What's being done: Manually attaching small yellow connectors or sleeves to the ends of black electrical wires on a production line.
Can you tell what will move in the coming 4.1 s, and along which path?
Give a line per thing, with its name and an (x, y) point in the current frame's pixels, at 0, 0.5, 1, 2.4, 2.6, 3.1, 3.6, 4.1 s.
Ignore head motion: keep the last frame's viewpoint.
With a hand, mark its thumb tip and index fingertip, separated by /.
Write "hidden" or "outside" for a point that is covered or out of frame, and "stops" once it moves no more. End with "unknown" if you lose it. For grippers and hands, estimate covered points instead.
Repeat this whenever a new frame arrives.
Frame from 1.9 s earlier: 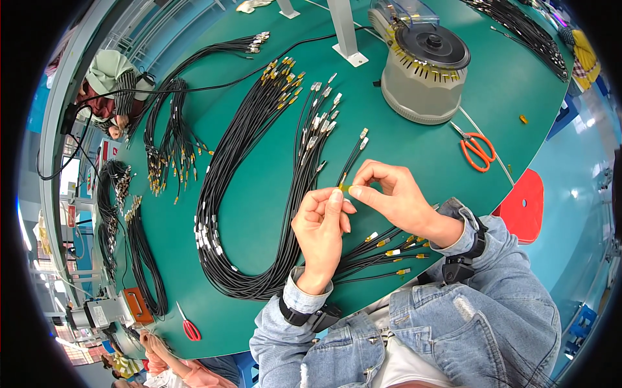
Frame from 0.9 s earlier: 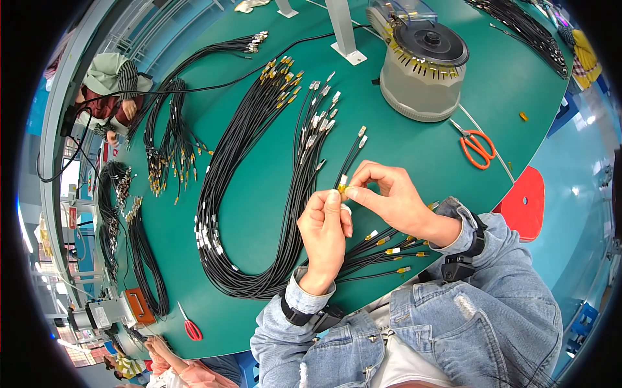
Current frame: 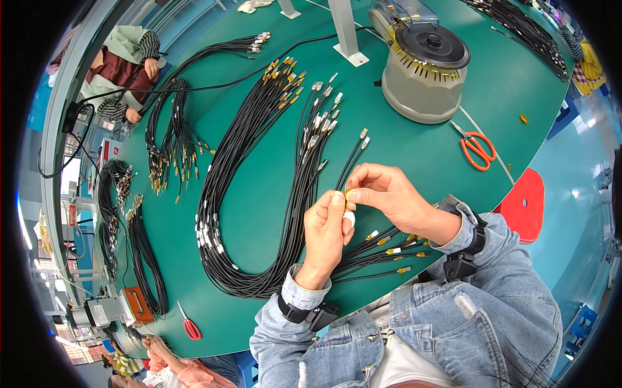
black cable with metal connector: (346, 197) (348, 194) (421, 217) (421, 217) (421, 217) hidden hidden hidden
black cable with metal connector: (361, 151) (361, 151) (361, 151) (356, 153) (362, 153) (367, 164) (370, 165) (363, 167)
yellow tape strip: (349, 195) (348, 192) (430, 211) (430, 211) (430, 211) hidden hidden hidden
yellow tape strip: hidden hidden hidden (384, 140) (377, 153) (368, 163) (371, 165) (362, 167)
left hand: (336, 193)/(351, 208) (342, 192)/(356, 209) (386, 219)/(384, 212) (354, 164)/(351, 155) (361, 161)/(363, 154) (362, 171)/(367, 168) (364, 173)/(369, 172) (352, 164)/(362, 178)
right hand: (351, 194)/(352, 195) (351, 190)/(349, 192) (463, 89)/(453, 90) (391, 145)/(391, 151) (384, 160)/(385, 163) (375, 170)/(381, 173) (376, 170)/(383, 172) (374, 173)/(372, 173)

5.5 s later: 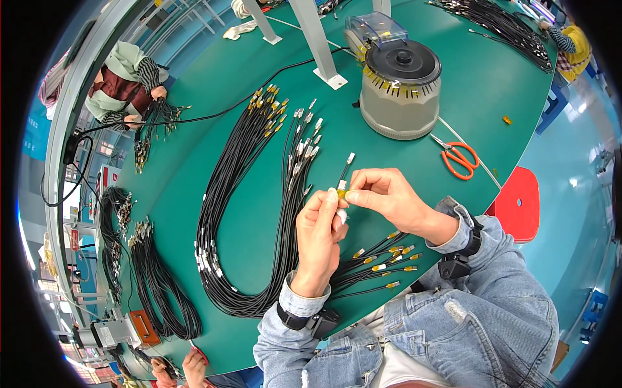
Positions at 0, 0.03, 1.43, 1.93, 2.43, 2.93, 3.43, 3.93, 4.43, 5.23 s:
black cable with metal connector: (340, 196) (340, 196) (344, 196) (345, 196) (345, 199) (349, 201) (351, 197) (357, 198) (375, 204) (375, 204)
black cable with metal connector: (347, 166) (347, 166) (347, 166) (347, 166) (347, 166) (347, 166) (347, 166) (347, 166) (360, 175) (350, 174)
yellow tape strip: (342, 194) (342, 194) (344, 193) (345, 194) (345, 195) (348, 196) (348, 193) (353, 194) (378, 191) (378, 191)
yellow tape strip: hidden hidden hidden hidden hidden hidden hidden hidden (412, 93) (367, 165)
left hand: (328, 193)/(341, 202) (329, 193)/(341, 202) (333, 198)/(343, 207) (336, 200)/(341, 208) (333, 197)/(350, 212) (338, 197)/(353, 218) (336, 193)/(355, 205) (349, 198)/(360, 203) (352, 196)/(345, 184) (346, 176)/(351, 168)
right hand: (351, 196)/(350, 202) (351, 196)/(349, 202) (350, 197)/(352, 204) (351, 197)/(355, 204) (354, 197)/(352, 201) (354, 194)/(352, 200) (357, 179)/(347, 187) (409, 121)/(397, 127) (417, 88)/(413, 98) (378, 164)/(380, 171)

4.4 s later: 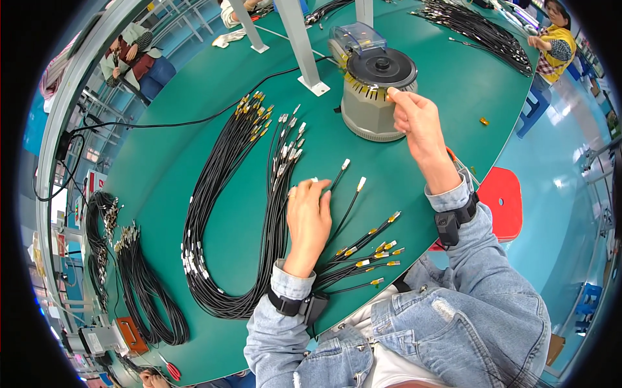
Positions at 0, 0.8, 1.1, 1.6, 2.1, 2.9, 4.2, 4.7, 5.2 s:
yellow tape strip: (389, 96) (347, 161) (341, 173) (339, 173) (343, 177) (341, 174) hidden (333, 178) (334, 178)
left hand: (333, 196)/(326, 184) (327, 173)/(332, 167) (331, 180)/(334, 170) (336, 183)/(336, 170) stops
right hand: (394, 92)/(390, 101) (357, 159)/(359, 166) (345, 178)/(353, 183) (344, 178)/(354, 183) (347, 182)/(357, 184) (348, 181)/(357, 183) (344, 180)/(343, 177) (343, 178)/(344, 181) (344, 173)/(344, 178)

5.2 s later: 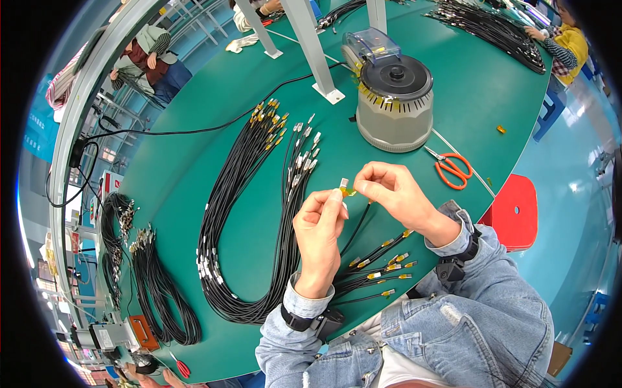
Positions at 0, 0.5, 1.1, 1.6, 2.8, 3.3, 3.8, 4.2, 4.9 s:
left hand: (336, 194)/(341, 196) (350, 198)/(351, 191) stops

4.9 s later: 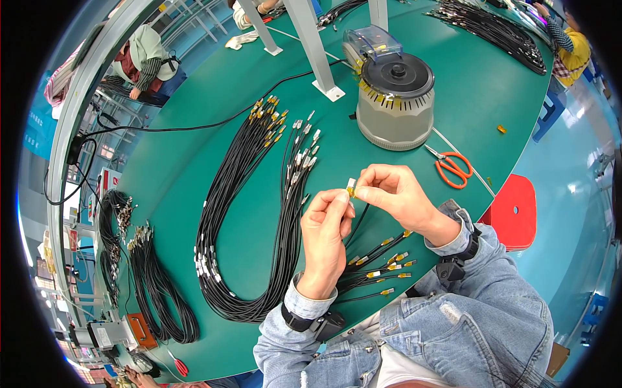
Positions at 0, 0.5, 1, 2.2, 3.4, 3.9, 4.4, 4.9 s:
black cable with metal connector: (349, 193) (347, 193) (342, 190) (347, 193) (353, 202) (378, 214) stops
yellow tape strip: (351, 192) (349, 192) (346, 188) (348, 192) (352, 199) (376, 191) stops
left hand: (341, 195)/(347, 196) (338, 195)/(345, 197) (342, 196)/(339, 197) (342, 199)/(350, 202) (344, 197)/(358, 214) (341, 227)/(333, 210) (295, 239)/(284, 220) (288, 234)/(280, 222)
right hand: (360, 191)/(358, 195) (359, 190)/(357, 194) (359, 187)/(353, 187) (356, 196)/(358, 197) (357, 194)/(355, 196) (386, 142)/(376, 150) (395, 152)/(388, 156) (402, 100)/(395, 112)

